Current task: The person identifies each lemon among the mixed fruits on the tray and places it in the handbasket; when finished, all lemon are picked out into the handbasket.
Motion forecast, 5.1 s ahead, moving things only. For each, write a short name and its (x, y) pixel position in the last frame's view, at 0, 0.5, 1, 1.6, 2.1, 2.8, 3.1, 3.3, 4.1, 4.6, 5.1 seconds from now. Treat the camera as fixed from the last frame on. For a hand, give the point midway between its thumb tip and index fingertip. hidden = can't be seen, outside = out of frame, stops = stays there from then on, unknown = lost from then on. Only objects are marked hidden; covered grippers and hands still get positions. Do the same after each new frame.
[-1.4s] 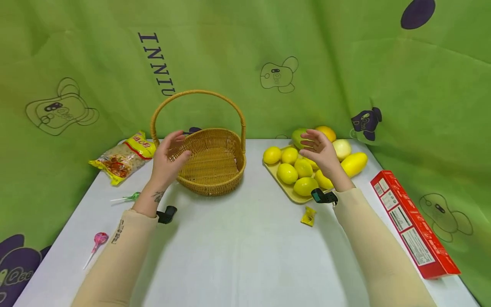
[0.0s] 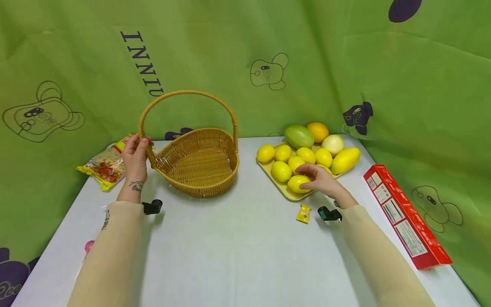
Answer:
yellow lemon: (299, 184) (298, 186) (299, 183) (252, 163) (194, 172) (196, 195) stops
right hand: (298, 179) (296, 183) (296, 181) (250, 158) (196, 163) (191, 163) (210, 157) (230, 156) (324, 157) (323, 166) (319, 171)

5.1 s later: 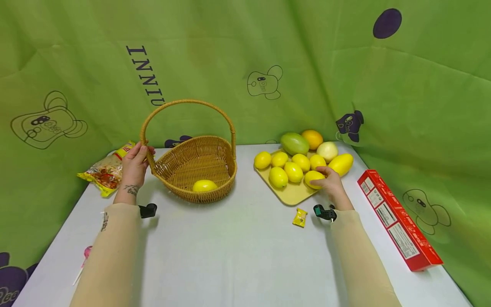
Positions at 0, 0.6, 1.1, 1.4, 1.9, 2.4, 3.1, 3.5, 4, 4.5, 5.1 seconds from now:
yellow lemon: (315, 179) (309, 168) (264, 165) (231, 167) (191, 176) (180, 166) stops
yellow lemon: (278, 177) (278, 177) (278, 177) (278, 177) (278, 177) (278, 177) (278, 177) (278, 177) (275, 177) (275, 176) (266, 162)
right hand: (314, 176) (308, 164) (263, 161) (230, 164) (186, 172) (189, 163) (258, 153) (275, 161) (273, 169) (271, 173) (267, 160)

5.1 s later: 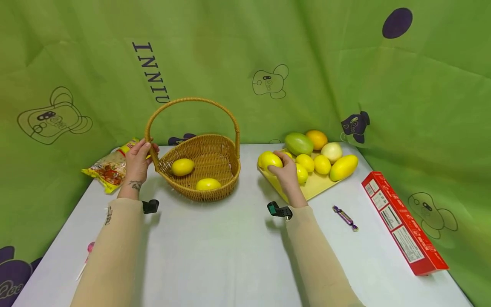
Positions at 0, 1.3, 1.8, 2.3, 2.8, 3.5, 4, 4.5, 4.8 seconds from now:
yellow lemon: (270, 162) (183, 177) stops
yellow lemon: (300, 174) (300, 174) (300, 174) (300, 174) (300, 174) (298, 174) (295, 177) (287, 174) (266, 167)
right hand: (270, 160) (200, 163) (247, 156) (293, 157) (300, 163) (294, 168) (292, 175) (283, 170) (260, 164)

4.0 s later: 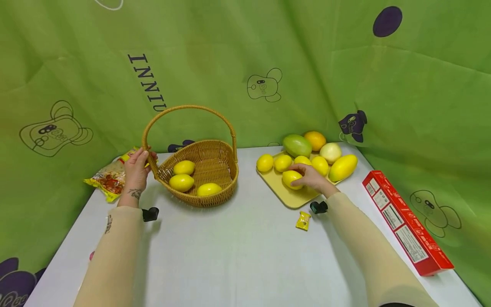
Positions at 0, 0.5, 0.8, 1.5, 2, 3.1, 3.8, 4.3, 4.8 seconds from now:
yellow lemon: (292, 179) (284, 176) (261, 169) (218, 177) (206, 175) stops
yellow lemon: (320, 165) (320, 165) (320, 165) (320, 165) (320, 165) (314, 166) (315, 164) (302, 147) (236, 165)
right hand: (290, 177) (281, 172) (257, 167) (213, 167) (239, 162) (317, 151) (317, 161) (303, 144) (234, 161)

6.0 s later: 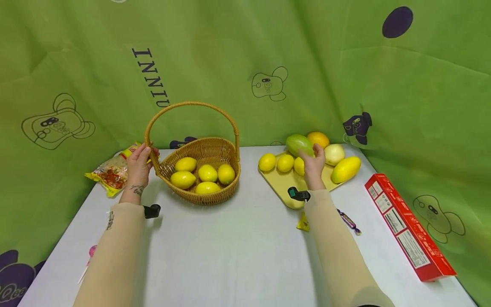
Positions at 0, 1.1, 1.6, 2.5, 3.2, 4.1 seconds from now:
yellow lemon: (300, 166) (301, 155) (253, 154) (225, 179) stops
yellow lemon: (285, 163) (285, 163) (285, 163) (285, 163) (285, 163) (282, 151)
right hand: (308, 148) (303, 149) (252, 151) (259, 144) (289, 153) (282, 150)

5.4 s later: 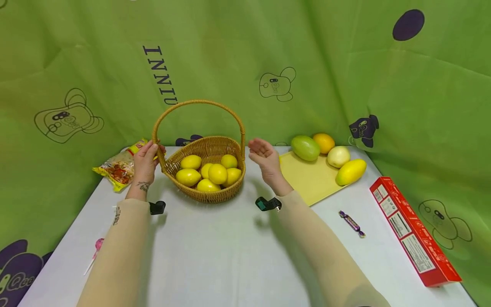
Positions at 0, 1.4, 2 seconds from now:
yellow lemon: hidden (274, 157) (239, 166)
right hand: (251, 147) (274, 155) (240, 163)

